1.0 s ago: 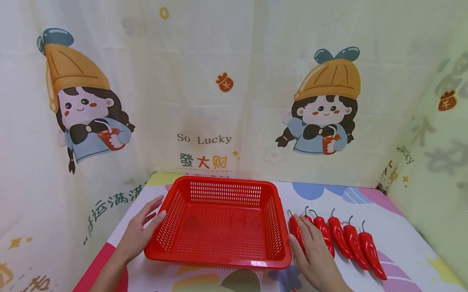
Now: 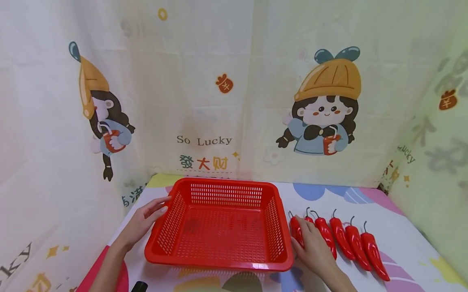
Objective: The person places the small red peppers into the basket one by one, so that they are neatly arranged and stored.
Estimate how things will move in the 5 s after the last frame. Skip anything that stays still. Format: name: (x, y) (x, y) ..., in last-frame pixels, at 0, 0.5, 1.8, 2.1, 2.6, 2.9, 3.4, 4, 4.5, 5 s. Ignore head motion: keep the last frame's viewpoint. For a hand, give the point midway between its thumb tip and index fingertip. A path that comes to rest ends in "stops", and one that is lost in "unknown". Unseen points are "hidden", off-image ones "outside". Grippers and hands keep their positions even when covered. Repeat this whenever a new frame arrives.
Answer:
small red pepper: (296, 231) (296, 232) (295, 232) (296, 230) (297, 220) (301, 210) (286, 205) (271, 207) (258, 209) (246, 210)
right hand: (293, 232) (291, 236) (292, 236) (295, 233) (298, 222) (301, 211) (287, 205) (270, 208) (257, 208) (243, 208)

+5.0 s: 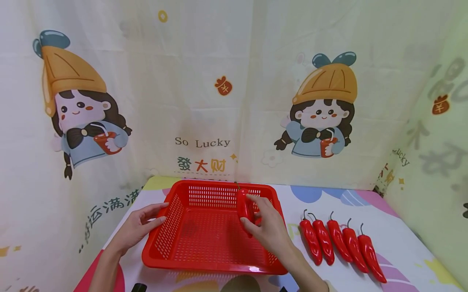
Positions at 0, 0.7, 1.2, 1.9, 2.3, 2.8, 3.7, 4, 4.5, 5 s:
small red pepper: (245, 212) (232, 210) (223, 205) (209, 203) (201, 207) (196, 210) (192, 225) (183, 235) stops
right hand: (242, 210) (228, 210) (218, 205) (205, 203) (197, 206) (193, 208) (191, 224) (190, 225) (188, 222) (198, 217)

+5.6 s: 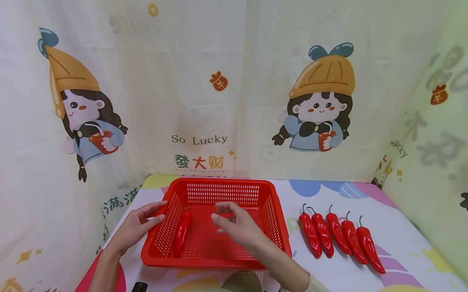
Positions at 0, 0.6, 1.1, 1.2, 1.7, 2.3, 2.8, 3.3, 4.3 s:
right hand: (211, 214) (224, 217) (237, 218) (240, 218) (260, 218) (282, 215) (295, 214) (302, 219) (301, 231)

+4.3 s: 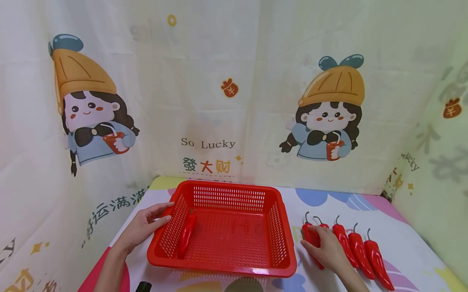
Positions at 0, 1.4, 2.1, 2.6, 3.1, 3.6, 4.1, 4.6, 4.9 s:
small red pepper: (312, 241) (311, 240) (308, 238) (311, 230) (309, 226) (306, 223) (299, 221) (289, 218) (285, 215)
right hand: (306, 239) (308, 242) (304, 238) (307, 230) (305, 224) (301, 219) (293, 215) (282, 212) (277, 212)

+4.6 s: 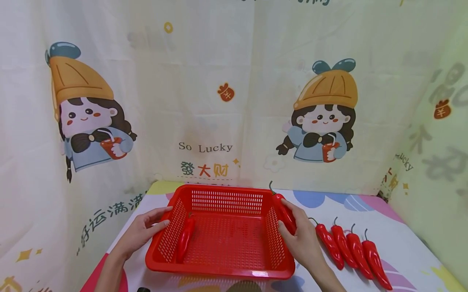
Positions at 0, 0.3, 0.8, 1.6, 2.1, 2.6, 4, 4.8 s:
small red pepper: (284, 214) (279, 212) (272, 211) (260, 211) (251, 210) (239, 210) (218, 214) (216, 223)
right hand: (280, 213) (275, 213) (268, 213) (255, 213) (246, 211) (234, 210) (212, 214) (212, 220)

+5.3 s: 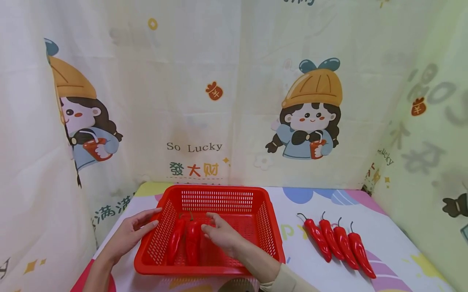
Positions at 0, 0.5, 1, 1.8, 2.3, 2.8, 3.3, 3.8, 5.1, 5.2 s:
right hand: (202, 222) (201, 223) (209, 217) (225, 216) (230, 216) (239, 217) (256, 216) (271, 213) (312, 216) (314, 217)

